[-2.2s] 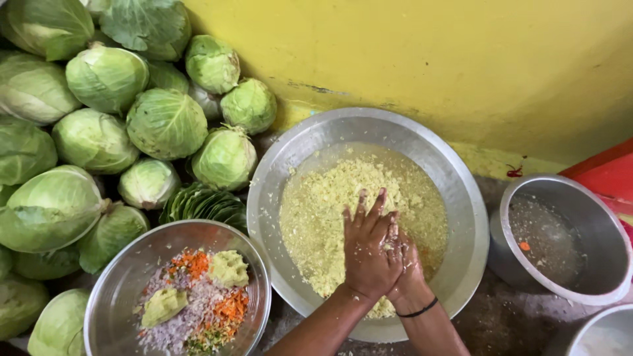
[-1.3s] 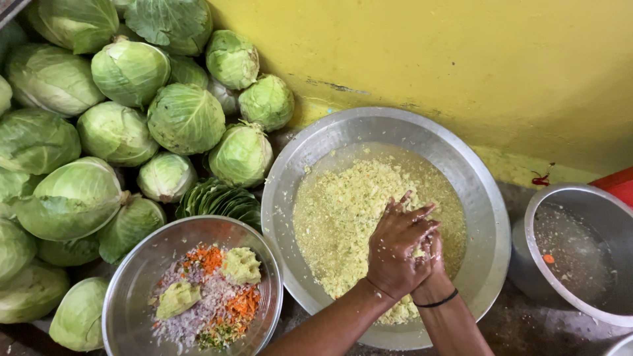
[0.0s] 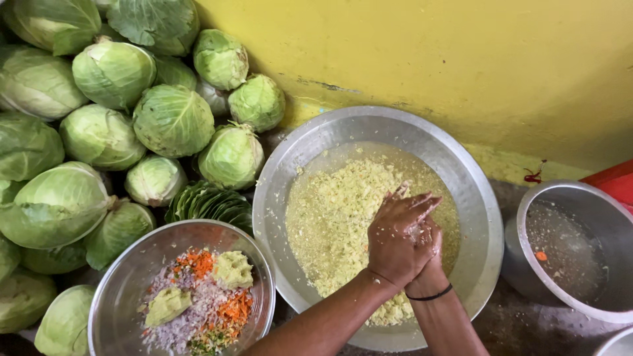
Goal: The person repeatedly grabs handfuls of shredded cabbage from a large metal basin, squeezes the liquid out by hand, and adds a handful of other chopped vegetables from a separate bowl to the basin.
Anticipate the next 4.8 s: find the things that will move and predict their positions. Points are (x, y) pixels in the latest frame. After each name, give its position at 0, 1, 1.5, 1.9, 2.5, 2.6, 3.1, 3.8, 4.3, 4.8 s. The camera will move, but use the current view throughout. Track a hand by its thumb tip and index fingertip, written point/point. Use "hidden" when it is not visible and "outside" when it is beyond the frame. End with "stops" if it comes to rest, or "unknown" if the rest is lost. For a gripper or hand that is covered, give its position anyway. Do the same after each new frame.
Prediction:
squeezed ball of shredded cabbage: (415, 235) (360, 227) (361, 254) (360, 258) (354, 258) (354, 252) (386, 246) (408, 246) (403, 257) (395, 229)
left hand: (428, 222)/(437, 199) (337, 204)/(358, 201) (353, 216)/(372, 226) (355, 223)/(371, 229) (350, 230)/(371, 238) (347, 228)/(366, 235) (400, 243)/(393, 217) (411, 243)/(420, 220) (403, 253)/(407, 231) (355, 246)/(336, 223)
right hand: (423, 221)/(398, 204) (390, 221)/(389, 206) (351, 241)/(356, 221) (358, 249)/(353, 230) (350, 256)/(345, 237) (350, 250)/(346, 231) (403, 237)/(381, 229) (412, 222)/(394, 221) (411, 234)/(394, 231) (393, 215)/(382, 211)

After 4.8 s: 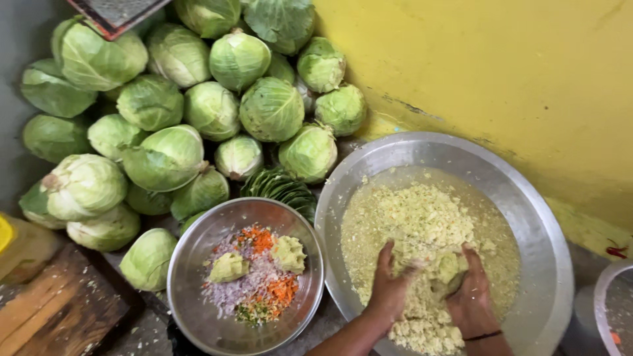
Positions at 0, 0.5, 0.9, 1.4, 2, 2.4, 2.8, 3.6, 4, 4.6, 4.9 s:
squeezed ball of shredded cabbage: (449, 269) (233, 312) (233, 312) hidden hidden hidden hidden hidden hidden hidden hidden
squeezed ball of shredded cabbage: hidden hidden hidden hidden hidden hidden (423, 288) (437, 282) (454, 272) (454, 277) (450, 263)
heap of wet shredded cabbage: (415, 227) (415, 227) (415, 227) (421, 227) (423, 218) (434, 216) (441, 223) (451, 215) stops
left hand: (414, 270)/(398, 244) (385, 287)/(388, 277) (371, 245)/(368, 222) (381, 206)/(387, 182) (384, 206)/(386, 183) (387, 220)/(388, 199) (400, 263)/(392, 250) (432, 250)/(424, 253) (451, 236)/(465, 258) (456, 243)/(468, 265) (437, 227)/(455, 239)
right hand: (460, 252)/(446, 246) (439, 243)/(425, 244) (492, 282)/(494, 265) (423, 189)/(425, 182) (431, 195)/(435, 192) (471, 228)/(478, 229) (460, 271)/(471, 271) (470, 274)/(476, 269) (441, 263)/(455, 243) (485, 273)/(484, 261) (490, 278)/(481, 261)

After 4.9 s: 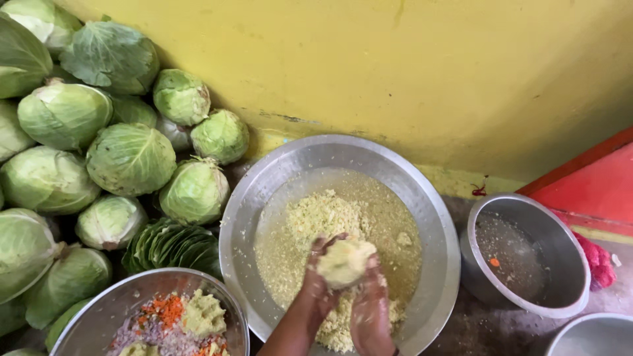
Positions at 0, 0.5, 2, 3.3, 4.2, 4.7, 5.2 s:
squeezed ball of shredded cabbage: (344, 262) (326, 284) (334, 322) (335, 321) (337, 314) (328, 322) (330, 316)
left hand: (323, 234)/(344, 236) (310, 257)/(324, 254) (313, 310)/(335, 298) (327, 289)/(346, 296) (315, 291)/(341, 293) (321, 290)/(344, 296) (308, 292)/(329, 297)
right hand: (376, 265)/(368, 249) (313, 285)/(313, 265) (324, 318)/(324, 303) (325, 322)/(326, 304) (332, 304)/(333, 295) (311, 320)/(319, 300) (318, 313)/(318, 300)

